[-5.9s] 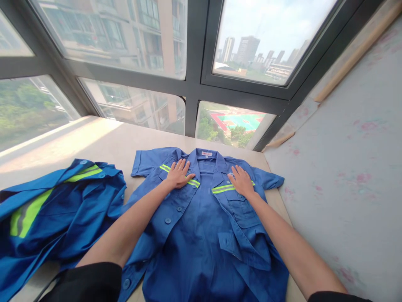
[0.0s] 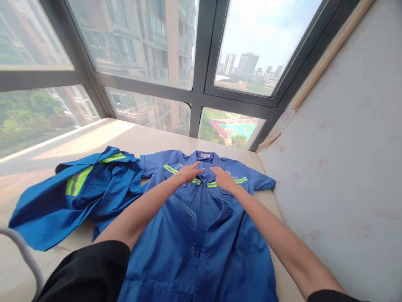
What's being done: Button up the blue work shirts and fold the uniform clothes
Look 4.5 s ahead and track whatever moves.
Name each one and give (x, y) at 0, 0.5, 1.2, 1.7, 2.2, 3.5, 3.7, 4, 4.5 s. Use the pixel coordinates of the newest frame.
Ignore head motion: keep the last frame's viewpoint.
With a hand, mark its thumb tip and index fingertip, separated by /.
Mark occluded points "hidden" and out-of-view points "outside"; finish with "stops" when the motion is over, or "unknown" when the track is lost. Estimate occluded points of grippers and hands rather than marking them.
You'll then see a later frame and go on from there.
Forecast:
blue short-sleeved work shirt: (201, 215) (203, 200) (202, 202) (201, 202) (201, 202) (195, 201) stops
left hand: (194, 176)/(204, 170) (199, 156)/(202, 156) (205, 176)/(202, 167) (205, 186)/(196, 173) (203, 185)/(196, 171) unknown
right hand: (219, 179)/(210, 169) (217, 163)/(214, 164) (217, 169)/(218, 162) (230, 172)/(234, 167) (247, 177)/(251, 171) (256, 184)/(257, 185) (246, 193)/(248, 195) (242, 192)/(245, 192) (248, 191)/(245, 193)

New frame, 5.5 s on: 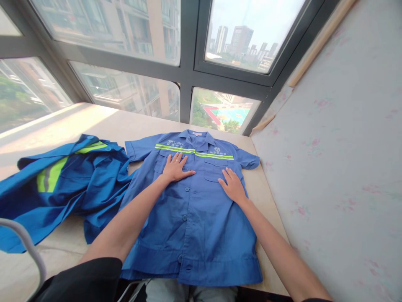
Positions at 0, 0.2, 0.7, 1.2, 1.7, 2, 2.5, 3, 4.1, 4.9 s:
left hand: (194, 172)/(186, 157) (194, 171)/(186, 156) (187, 177)/(177, 166) (197, 213)/(193, 200) (199, 254)/(195, 225) (200, 258)/(196, 227) (199, 261)/(197, 226) (200, 265)/(197, 226) (201, 264)/(196, 227) (190, 276)/(192, 258)

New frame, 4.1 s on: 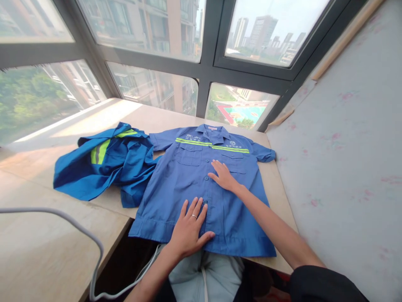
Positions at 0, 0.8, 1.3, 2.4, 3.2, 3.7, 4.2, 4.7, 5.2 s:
left hand: (212, 237)/(209, 206) (202, 244)/(205, 231) (202, 242)/(206, 235) (204, 235)/(207, 236) (204, 230)/(206, 231) (203, 230)/(207, 233) (204, 240)/(207, 233) (200, 235)/(206, 227) (201, 237)/(207, 231)
right hand: (208, 174)/(209, 164) (211, 236)/(204, 229) (208, 228)/(205, 232) (211, 234)/(207, 233) (210, 237)/(208, 240) (209, 236)/(204, 235) (208, 235)/(202, 232) (209, 230)/(203, 229) (211, 228)/(204, 229)

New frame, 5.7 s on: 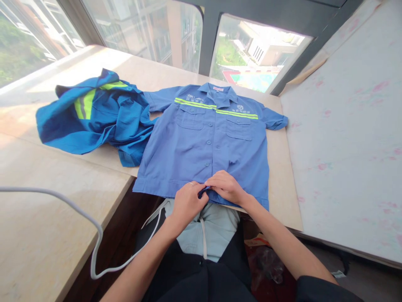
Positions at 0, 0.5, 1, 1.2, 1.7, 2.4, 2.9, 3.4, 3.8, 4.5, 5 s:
left hand: (203, 193)/(207, 187) (202, 193)/(207, 187) (200, 190)/(208, 187) (203, 188)/(208, 187) (205, 186)/(207, 183) (204, 187)/(201, 192) (203, 188)/(203, 190) (205, 185)/(205, 188) stops

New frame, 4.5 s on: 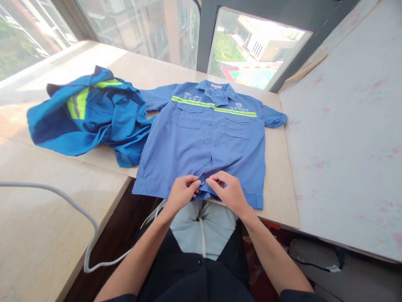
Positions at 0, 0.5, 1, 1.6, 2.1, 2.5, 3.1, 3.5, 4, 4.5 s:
left hand: (204, 182)/(202, 184) (202, 183)/(203, 184) (204, 182)/(204, 185) (201, 178)/(201, 183) (204, 182)/(204, 175) (201, 179)/(200, 175) (198, 181)/(198, 176) (199, 185)/(197, 176) (197, 202)/(196, 173) (184, 191)/(191, 193)
right hand: (207, 180)/(207, 185) (201, 187)/(205, 189) (200, 187)/(205, 192) (202, 187)/(205, 190) (201, 188)/(204, 191) (202, 188)/(202, 192) (203, 188)/(204, 191) (210, 184)/(208, 170) (219, 207)/(218, 183) (231, 203)/(223, 202)

